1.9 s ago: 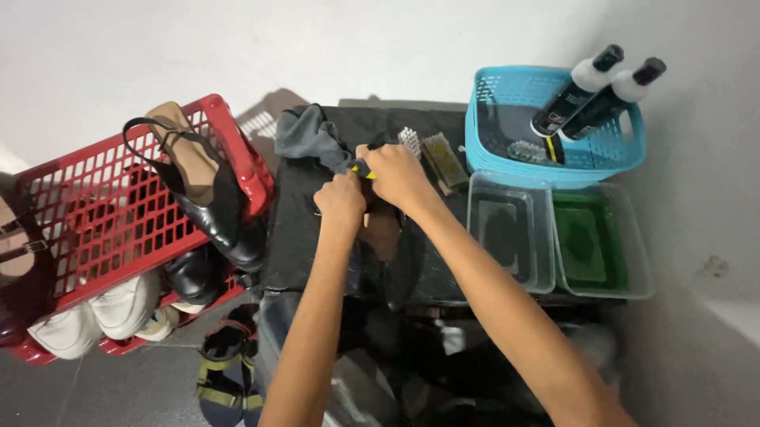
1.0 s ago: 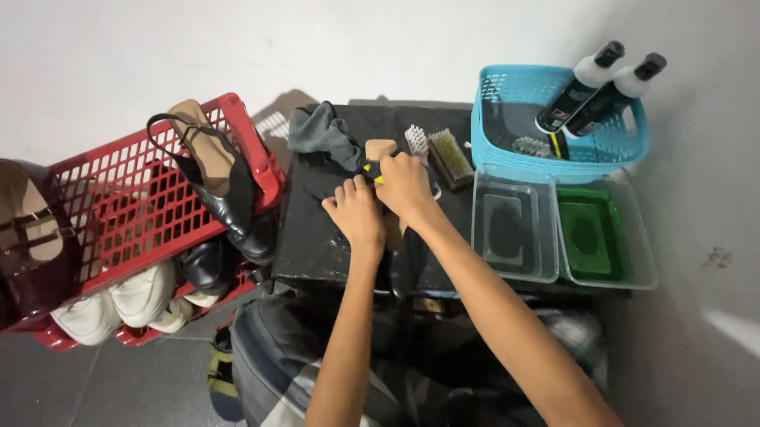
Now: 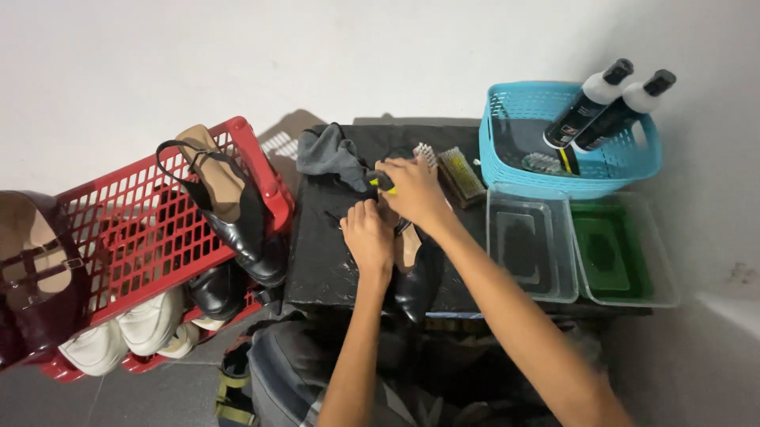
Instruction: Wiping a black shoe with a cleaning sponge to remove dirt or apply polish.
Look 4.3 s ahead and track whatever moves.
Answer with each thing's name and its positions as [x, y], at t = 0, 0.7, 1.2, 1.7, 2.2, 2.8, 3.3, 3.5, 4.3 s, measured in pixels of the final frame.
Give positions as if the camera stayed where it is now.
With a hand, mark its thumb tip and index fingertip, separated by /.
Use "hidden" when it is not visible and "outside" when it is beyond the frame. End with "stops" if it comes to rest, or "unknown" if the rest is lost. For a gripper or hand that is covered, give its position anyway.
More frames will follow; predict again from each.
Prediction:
dark gray and yellow cleaning cloth: [382, 183] [388, 178] [406, 150] [376, 169] [395, 187] [394, 192] [385, 182] [380, 177] [381, 189]
right hand: [381, 192]/[376, 168] [378, 179]/[380, 160] [395, 144]/[403, 142] [381, 183]/[377, 156] [400, 206]/[401, 186] [394, 219]/[387, 145] [392, 206]/[396, 162] [390, 196]/[390, 162] [405, 197]/[396, 182]

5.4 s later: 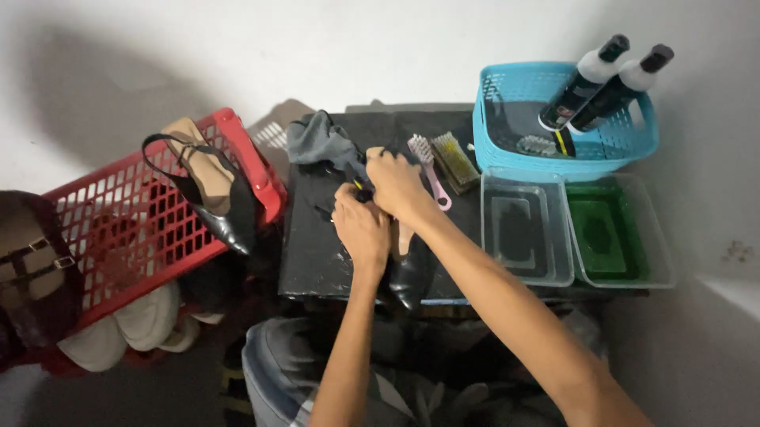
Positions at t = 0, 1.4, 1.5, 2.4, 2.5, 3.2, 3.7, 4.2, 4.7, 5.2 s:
dark gray and yellow cleaning cloth: [366, 186] [366, 167] [364, 166] [366, 166] [366, 165] [365, 176] [363, 169] [364, 170] [370, 173] [372, 174]
left hand: [371, 207]/[355, 190] [375, 211]/[369, 201] [376, 210]/[369, 202] [371, 206]/[369, 200] [371, 207]/[370, 201] [374, 209]/[367, 200] [377, 212]/[369, 202] [375, 211]/[367, 200] [371, 210]/[367, 204] [368, 212]/[363, 199]
right hand: [380, 192]/[377, 162] [389, 190]/[376, 152] [387, 189]/[374, 151] [384, 192]/[375, 149] [385, 190]/[374, 150] [388, 197]/[380, 166] [377, 185]/[375, 164] [378, 172]/[382, 177] [392, 189]/[380, 164] [391, 192]/[380, 163]

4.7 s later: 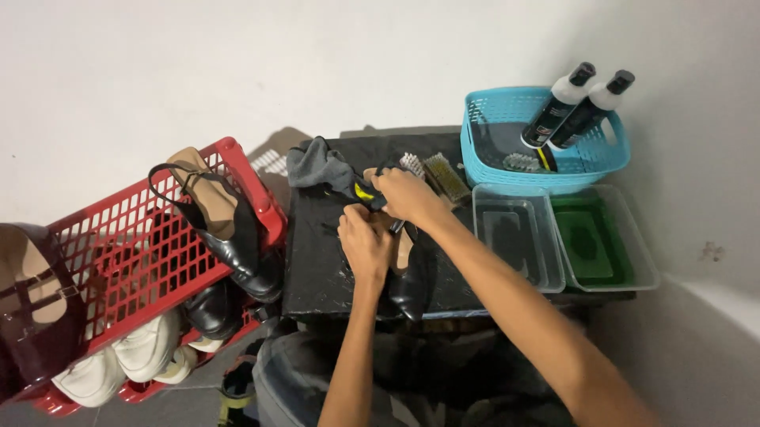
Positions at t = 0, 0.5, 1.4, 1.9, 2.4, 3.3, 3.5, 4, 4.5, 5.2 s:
right hand: [389, 207]/[376, 184] [389, 209]/[377, 183] [382, 218]/[371, 192] [380, 210]/[383, 177] [382, 210]/[381, 174] [382, 207]/[380, 176] [384, 207]/[378, 178] [386, 199]/[365, 172] stops

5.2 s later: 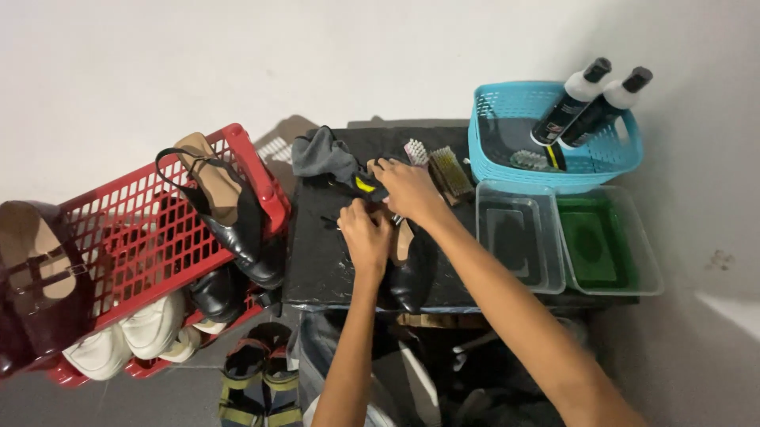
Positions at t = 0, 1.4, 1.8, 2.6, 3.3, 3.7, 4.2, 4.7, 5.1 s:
dark gray and yellow cleaning cloth: [369, 185] [375, 176] [373, 181] [372, 179] [369, 165] [393, 138] [375, 177] [363, 185] [363, 169]
right hand: [386, 201]/[373, 168] [392, 189]/[381, 169] [387, 191]/[375, 168] [374, 193]/[378, 166] [369, 177]/[384, 157] [383, 137]/[396, 145] [361, 183]/[383, 178] [365, 195]/[375, 172] [372, 179]/[371, 158]

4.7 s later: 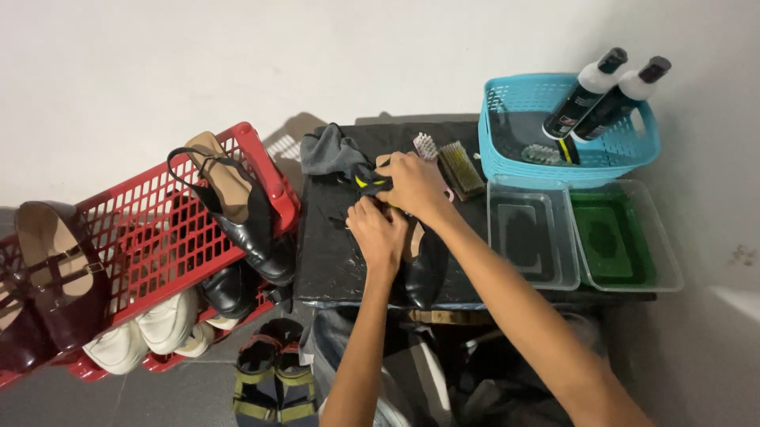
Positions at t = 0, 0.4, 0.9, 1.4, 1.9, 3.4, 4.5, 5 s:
dark gray and yellow cleaning cloth: [372, 183] [372, 167] [372, 181] [377, 186] [372, 171] [377, 162] [378, 176] [375, 187]
right hand: [374, 193]/[383, 169] [381, 176]/[379, 155] [386, 192]/[378, 168] [387, 202]/[388, 181] [385, 185]/[386, 161] [385, 176]/[389, 152] [394, 191]/[387, 162] [391, 192]/[379, 171]

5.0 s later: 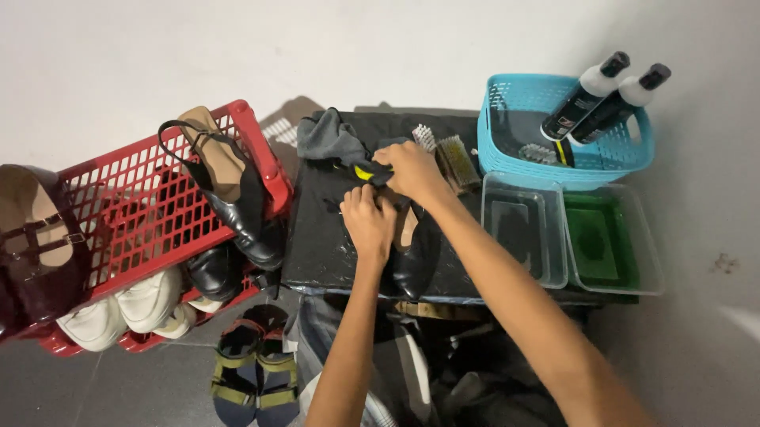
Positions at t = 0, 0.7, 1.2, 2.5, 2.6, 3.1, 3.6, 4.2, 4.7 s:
dark gray and yellow cleaning cloth: [372, 173] [370, 162] [370, 160] [390, 127] [390, 128] [396, 124] [372, 153] [374, 164] [374, 150]
right hand: [387, 180]/[377, 158] [385, 172]/[375, 147] [382, 172]/[374, 144] [388, 147]/[400, 144] [390, 148]/[401, 146] [383, 132]/[394, 123] [381, 172]/[382, 141] [384, 180]/[384, 150] [388, 165]/[382, 138]

